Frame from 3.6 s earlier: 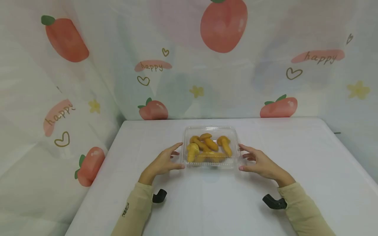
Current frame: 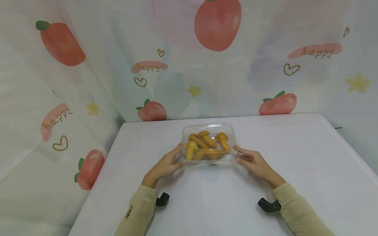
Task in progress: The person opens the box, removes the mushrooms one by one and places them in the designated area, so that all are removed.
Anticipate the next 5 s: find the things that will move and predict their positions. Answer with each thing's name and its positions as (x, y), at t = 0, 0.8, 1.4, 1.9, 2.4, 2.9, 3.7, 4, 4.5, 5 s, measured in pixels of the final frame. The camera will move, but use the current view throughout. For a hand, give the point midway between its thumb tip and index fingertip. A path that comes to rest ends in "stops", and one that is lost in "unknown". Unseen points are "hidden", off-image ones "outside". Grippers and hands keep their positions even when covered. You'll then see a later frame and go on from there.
left hand: (191, 152) (191, 152) (191, 152) (190, 150) (190, 150) (189, 149) (188, 147) (188, 143) (188, 140) (186, 135)
right hand: (241, 153) (241, 152) (241, 152) (243, 151) (242, 150) (241, 151) (243, 147) (244, 143) (246, 141) (246, 131)

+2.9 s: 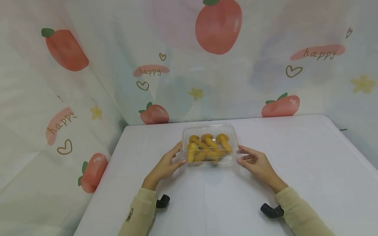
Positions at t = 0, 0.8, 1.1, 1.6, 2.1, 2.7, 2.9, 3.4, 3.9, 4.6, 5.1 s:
clear plastic clamshell box: (210, 145) (210, 145) (210, 144) (210, 144) (209, 145) (209, 141) (210, 140) (208, 135) stops
left hand: (191, 151) (190, 149) (190, 146) (189, 143) (188, 137) (186, 126) (186, 124) (187, 123) (188, 122) (190, 120) unknown
right hand: (244, 153) (246, 149) (246, 146) (248, 144) (248, 133) (247, 124) (246, 123) (241, 119) stops

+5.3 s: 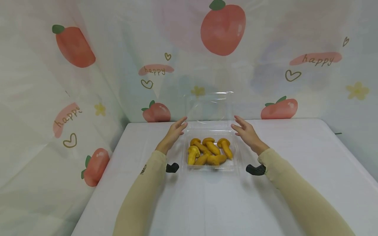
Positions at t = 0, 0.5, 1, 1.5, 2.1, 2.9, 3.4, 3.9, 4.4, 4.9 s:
left hand: (194, 120) (190, 123) (188, 126) (188, 133) (193, 147) stops
right hand: (239, 120) (242, 121) (244, 122) (246, 127) (238, 133) (233, 138) (231, 138) (225, 143) (222, 148) (220, 151)

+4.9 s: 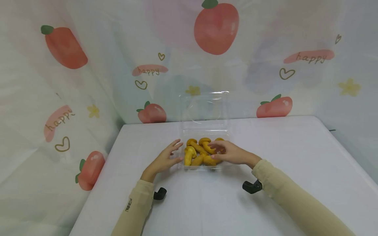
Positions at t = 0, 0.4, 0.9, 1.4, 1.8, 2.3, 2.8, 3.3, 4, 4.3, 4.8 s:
yellow mushroom: (211, 160) (211, 160) (211, 160) (211, 160) (210, 160) (210, 159) (208, 152) (215, 147) (230, 137) (237, 133) (244, 137)
right hand: (216, 151) (215, 155) (215, 158) (216, 160) (217, 160) (216, 159) (214, 148) (218, 142) (234, 130) (242, 127) (248, 130)

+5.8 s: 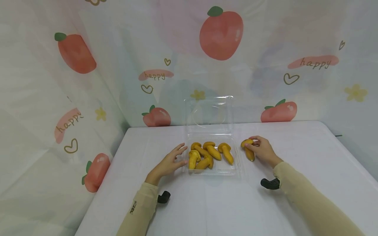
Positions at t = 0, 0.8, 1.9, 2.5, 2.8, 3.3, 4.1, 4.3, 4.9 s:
right hand: (253, 141) (253, 141) (259, 138) (258, 133) (250, 133) (242, 134) (224, 144) (220, 149) (216, 157)

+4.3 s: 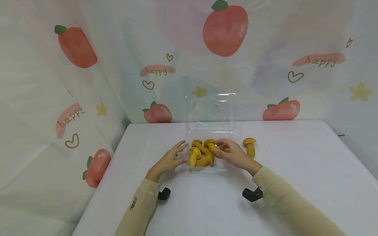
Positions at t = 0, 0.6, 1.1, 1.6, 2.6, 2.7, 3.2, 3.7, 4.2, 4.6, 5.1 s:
yellow mushroom: (206, 161) (206, 161) (206, 161) (205, 161) (208, 159) (209, 158) (211, 151) (213, 151) (215, 147) (217, 144) (224, 141)
right hand: (221, 147) (217, 155) (216, 156) (216, 157) (215, 155) (215, 155) (218, 148) (219, 148) (220, 145) (225, 137) (230, 133)

